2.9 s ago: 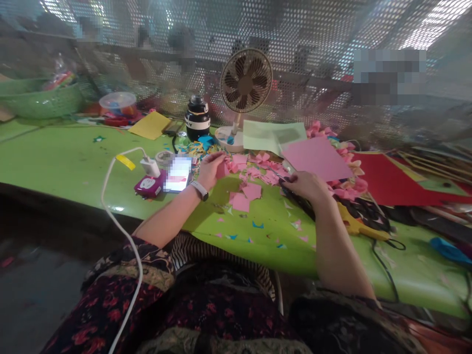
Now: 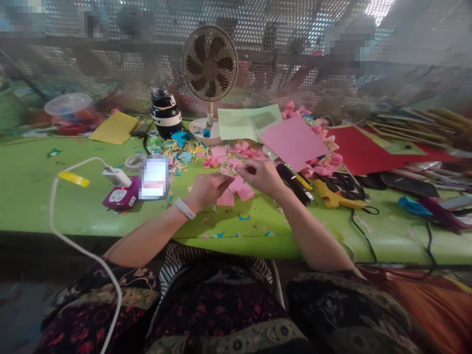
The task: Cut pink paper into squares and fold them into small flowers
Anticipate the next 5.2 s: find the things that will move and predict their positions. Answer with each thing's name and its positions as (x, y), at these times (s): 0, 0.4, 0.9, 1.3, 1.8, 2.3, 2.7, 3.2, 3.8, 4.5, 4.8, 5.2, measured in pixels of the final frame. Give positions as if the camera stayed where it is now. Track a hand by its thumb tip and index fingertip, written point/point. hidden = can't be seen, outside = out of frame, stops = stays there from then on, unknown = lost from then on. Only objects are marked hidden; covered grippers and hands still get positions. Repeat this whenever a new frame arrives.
small pink paper flower: (233, 174) (215, 163) (214, 162) (218, 168) (225, 166) (225, 167) (224, 168) (224, 168) (223, 168) (219, 166) (221, 165) (223, 168)
thin blue pen: (271, 177) (271, 177) (260, 173) (251, 170) (238, 165) (235, 168) (234, 168) (233, 169) (230, 171) stops
left hand: (233, 181)/(231, 180) (219, 159)/(217, 163) (217, 159)/(216, 161) (219, 165)/(222, 166) (223, 165)/(224, 167) (224, 167)/(226, 167) (224, 167)/(226, 167) (225, 166)/(226, 167) (225, 166)/(224, 172) (223, 163)/(218, 169) (224, 164)/(221, 165) (223, 166)/(217, 170)
right hand: (238, 169)/(245, 177) (266, 147)/(265, 153) (271, 174)/(265, 170) (264, 176)/(260, 173) (239, 167)/(234, 164) (235, 170)/(229, 168) (234, 171)/(228, 169) (234, 171)/(226, 170) (232, 176)/(226, 174) (223, 179)/(219, 174) (225, 177)/(219, 174) (224, 179)/(220, 179)

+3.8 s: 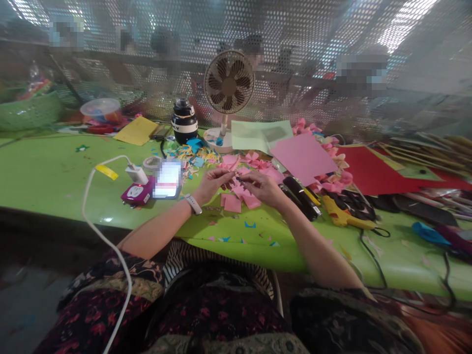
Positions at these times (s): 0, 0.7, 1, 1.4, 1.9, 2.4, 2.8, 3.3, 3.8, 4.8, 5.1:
left hand: (236, 173)/(234, 179) (235, 170)/(229, 176) (236, 171)/(233, 172) (235, 173)/(228, 177) (235, 173)/(231, 172) (234, 172)/(229, 172) (235, 171)/(230, 174) (236, 173)/(232, 174) (232, 167)/(225, 173) (232, 167)/(227, 167) (232, 167)/(227, 167)
right hand: (242, 183)/(235, 181) (233, 186)/(229, 181) (235, 183)/(229, 180) (233, 186)/(229, 185) (232, 182)/(231, 186) (235, 179)/(231, 177) (233, 181)/(231, 182) (239, 175)/(235, 180) (237, 175)/(239, 184) (237, 178)/(236, 180) (233, 182)/(235, 180)

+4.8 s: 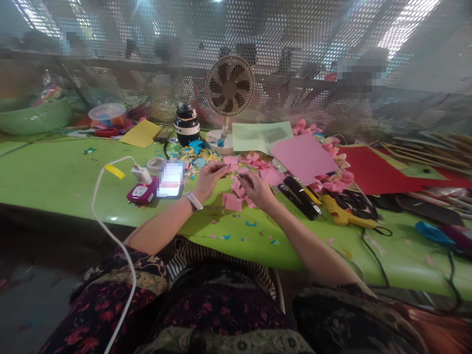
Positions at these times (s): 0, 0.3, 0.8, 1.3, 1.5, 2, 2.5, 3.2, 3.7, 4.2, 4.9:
small pink paper flower: (231, 169) (230, 168) (228, 168) (225, 167) (221, 162) (233, 175) (235, 182) (239, 174) stops
left hand: (232, 167)/(228, 168) (232, 167)/(228, 167) (230, 166)/(226, 166) (229, 162)/(225, 168) (224, 157)/(220, 165) (234, 171)/(228, 178) (237, 175)/(230, 181) (239, 176)/(237, 178) stops
right hand: (238, 178)/(237, 180) (234, 182)/(236, 180) (234, 183)/(235, 180) (235, 182)/(235, 180) (237, 181)/(239, 180) (234, 186)/(236, 181) (234, 190)/(238, 191) (248, 167)/(249, 178) (242, 172)/(249, 186) stops

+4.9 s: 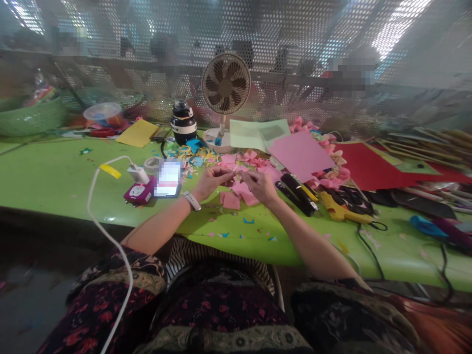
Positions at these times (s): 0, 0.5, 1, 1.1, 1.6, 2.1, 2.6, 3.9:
right hand: (239, 171)/(246, 185) (237, 173)/(246, 186) (237, 174)/(245, 186) (237, 174)/(246, 187) (234, 178)/(231, 178) stops

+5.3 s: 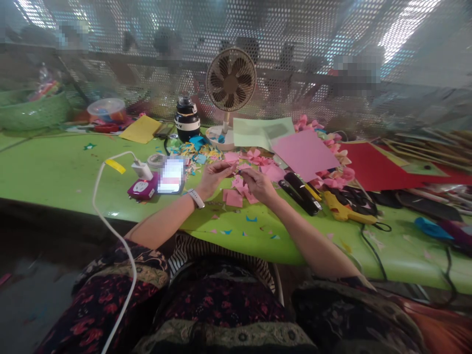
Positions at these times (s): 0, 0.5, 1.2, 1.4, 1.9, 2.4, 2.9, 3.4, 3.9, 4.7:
small pink paper flower: (236, 169) (235, 168) (237, 169) (237, 168) (236, 170) (231, 166) (238, 169) (236, 175) (234, 173) (222, 167)
thin blue pen: (246, 174) (247, 173) (247, 173) (248, 174) (248, 174) (248, 173) (259, 169) (248, 179) (246, 178) (260, 184)
left hand: (237, 168)/(233, 168) (237, 167)/(233, 168) (239, 170)/(235, 171) (239, 169)/(236, 170) (238, 169)/(234, 170) (233, 162)/(228, 165) (237, 171)/(235, 170) (239, 179)/(239, 178) (238, 175)/(235, 172) (225, 175)/(222, 173)
right hand: (240, 173)/(236, 177) (240, 173)/(237, 176) (241, 171)/(237, 174) (241, 172)/(238, 176) (242, 171)/(238, 176) (241, 171)/(240, 177) (243, 168)/(245, 170) (242, 179)/(235, 172) (240, 178)/(234, 174) (250, 192)/(262, 194)

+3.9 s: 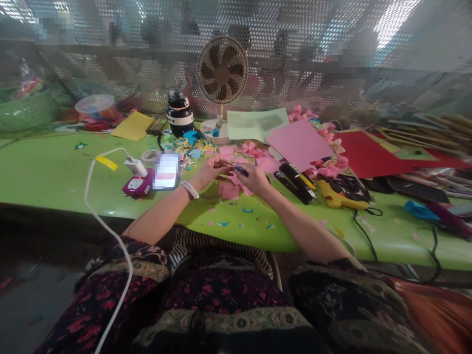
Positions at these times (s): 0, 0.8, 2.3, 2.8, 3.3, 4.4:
small pink paper flower: (229, 166) (217, 161) (226, 165) (218, 159) stops
thin blue pen: (241, 171) (256, 177) (256, 167) (256, 191) (257, 192) (261, 193)
stack of pink paper squares: (230, 191) (230, 191) (230, 191) (213, 207) (211, 198) (210, 199)
left hand: (233, 168)/(230, 165) (221, 169)/(217, 167) (233, 168)/(225, 171) (222, 206)/(219, 205) (223, 197)/(219, 196) (211, 160)/(213, 155)
right hand: (235, 172)/(229, 168) (246, 185)/(258, 186) (250, 171)/(253, 173) (251, 198)/(255, 195) (236, 184)/(244, 179) (261, 155)/(262, 156)

